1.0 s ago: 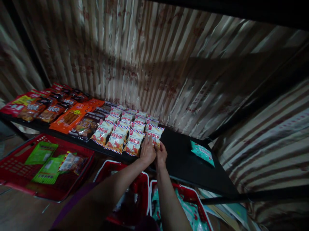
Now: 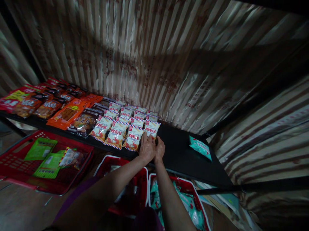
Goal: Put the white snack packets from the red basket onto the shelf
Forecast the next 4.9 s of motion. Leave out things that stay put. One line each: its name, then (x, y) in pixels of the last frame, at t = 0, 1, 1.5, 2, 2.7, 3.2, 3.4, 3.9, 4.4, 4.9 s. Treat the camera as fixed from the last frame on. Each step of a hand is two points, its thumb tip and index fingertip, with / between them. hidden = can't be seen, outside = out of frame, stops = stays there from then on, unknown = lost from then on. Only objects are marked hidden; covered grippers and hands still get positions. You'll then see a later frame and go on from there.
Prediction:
white snack packet with striped edges: (151, 131) (116, 161) stops
white snack packet with striped edges: hidden (117, 184) (117, 184) (114, 184) (102, 207) outside outside outside outside outside
right hand: (169, 143)/(172, 138) (132, 193)/(131, 195) unknown

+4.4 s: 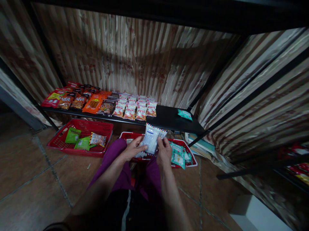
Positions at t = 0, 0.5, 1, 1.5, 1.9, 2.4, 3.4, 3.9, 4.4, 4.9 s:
white snack packet with striped edges: (152, 139) (146, 133) (154, 138) (151, 136) (144, 142) (142, 153) (145, 147) (145, 148) (143, 148) (147, 146)
left hand: (164, 149)/(164, 140) (161, 146)/(159, 135) (155, 140)/(154, 137) (157, 140)/(155, 140) (150, 138)/(150, 132) (152, 145)/(157, 140) (159, 143)/(159, 142) (159, 142)/(159, 142) (156, 136)/(156, 139) (161, 149)/(159, 147)
right hand: (173, 140)/(173, 136) (163, 142)/(167, 134) (172, 142)/(169, 140) (168, 144)/(168, 142) (176, 143)/(164, 143) (165, 153)/(158, 147) unknown

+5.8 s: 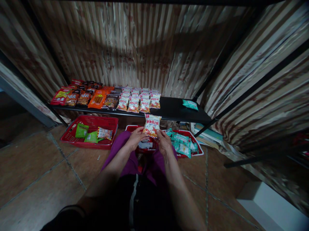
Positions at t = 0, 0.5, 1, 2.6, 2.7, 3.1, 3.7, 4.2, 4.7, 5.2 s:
white snack packet with striped edges: (152, 125) (152, 127) (149, 128) (149, 126) (148, 125) (143, 130) (153, 139) (148, 142) (139, 131) (148, 125)
left hand: (163, 136)/(162, 131) (164, 138)/(162, 133) (162, 133)/(161, 133) (163, 134)/(161, 128) (163, 133)/(161, 128) (160, 132)/(159, 130) (166, 143)/(168, 140) (158, 130)/(158, 133) (143, 127)/(143, 128) (158, 132)/(158, 134)
right hand: (171, 132)/(171, 133) (171, 132)/(171, 134) (169, 133)/(169, 133) (166, 134)/(168, 129) (165, 135)/(166, 129) (166, 133)/(166, 129) (178, 130)/(178, 132) (172, 132)/(171, 133) (163, 136)/(163, 136) (169, 133)/(172, 134)

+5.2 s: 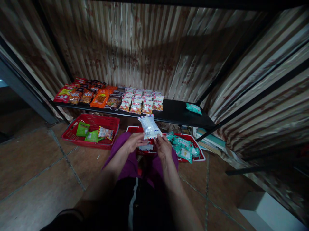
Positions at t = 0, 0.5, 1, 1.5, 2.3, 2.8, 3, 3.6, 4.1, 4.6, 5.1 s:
white snack packet with striped edges: (150, 126) (152, 127) (147, 135) (147, 136) (146, 138) (152, 138) (154, 140) (163, 134) (174, 110) stops
left hand: (160, 134)/(160, 136) (162, 139)/(162, 138) (154, 130)/(153, 130) (157, 133)/(156, 133) (157, 131)/(158, 135) (161, 139)/(159, 138) (164, 142)/(161, 139) (168, 137)/(167, 133) (177, 115)/(176, 107) stops
right hand: (172, 136)/(175, 137) (175, 137)/(175, 136) (173, 140)/(172, 138) (174, 141)/(175, 137) (158, 148)/(163, 135) (167, 143)/(170, 137) (170, 142)/(171, 137) (177, 135)/(178, 134) (183, 111)/(186, 111) (180, 110)/(184, 110) (180, 109)/(183, 110)

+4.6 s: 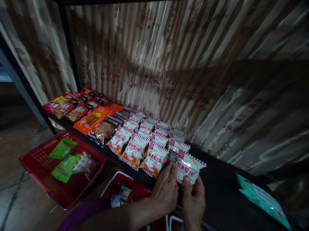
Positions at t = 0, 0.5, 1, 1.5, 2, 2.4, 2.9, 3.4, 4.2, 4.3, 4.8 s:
white snack packet with striped edges: (188, 170) (184, 167) (181, 164) (177, 162) (177, 162) (177, 162) (177, 162) (176, 162) stops
left hand: (191, 189)/(191, 168) (189, 191)/(190, 169) (189, 191)/(190, 170) (190, 192)/(189, 172) (190, 191)/(189, 171) (190, 192)/(190, 172) (190, 193)/(189, 172) (185, 198)/(192, 177) (184, 205)/(192, 182) (184, 203)/(191, 181) (185, 202)/(191, 181)
right hand: (202, 179)/(209, 176) (201, 176)/(207, 174) (197, 176)/(203, 171) (195, 174)/(199, 170) (194, 175)/(202, 169) (194, 175)/(202, 170) (194, 176)/(201, 170) (196, 181)/(202, 173) (196, 182)/(200, 173) stops

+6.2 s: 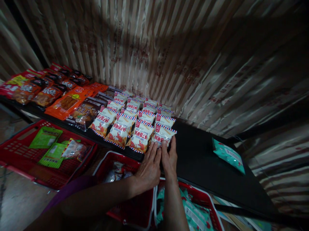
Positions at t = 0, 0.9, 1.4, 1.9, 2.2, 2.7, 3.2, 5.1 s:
white snack packet with striped edges: (162, 137) (160, 144) stops
left hand: (171, 171)/(176, 151) (164, 165)/(172, 151) (158, 149)/(165, 139) (159, 147)/(164, 136) stops
right hand: (180, 143)/(188, 138) (193, 154)/(200, 145) (176, 114)/(177, 111) (166, 99)/(166, 100) (166, 102)/(167, 104) (164, 103)/(165, 110) unknown

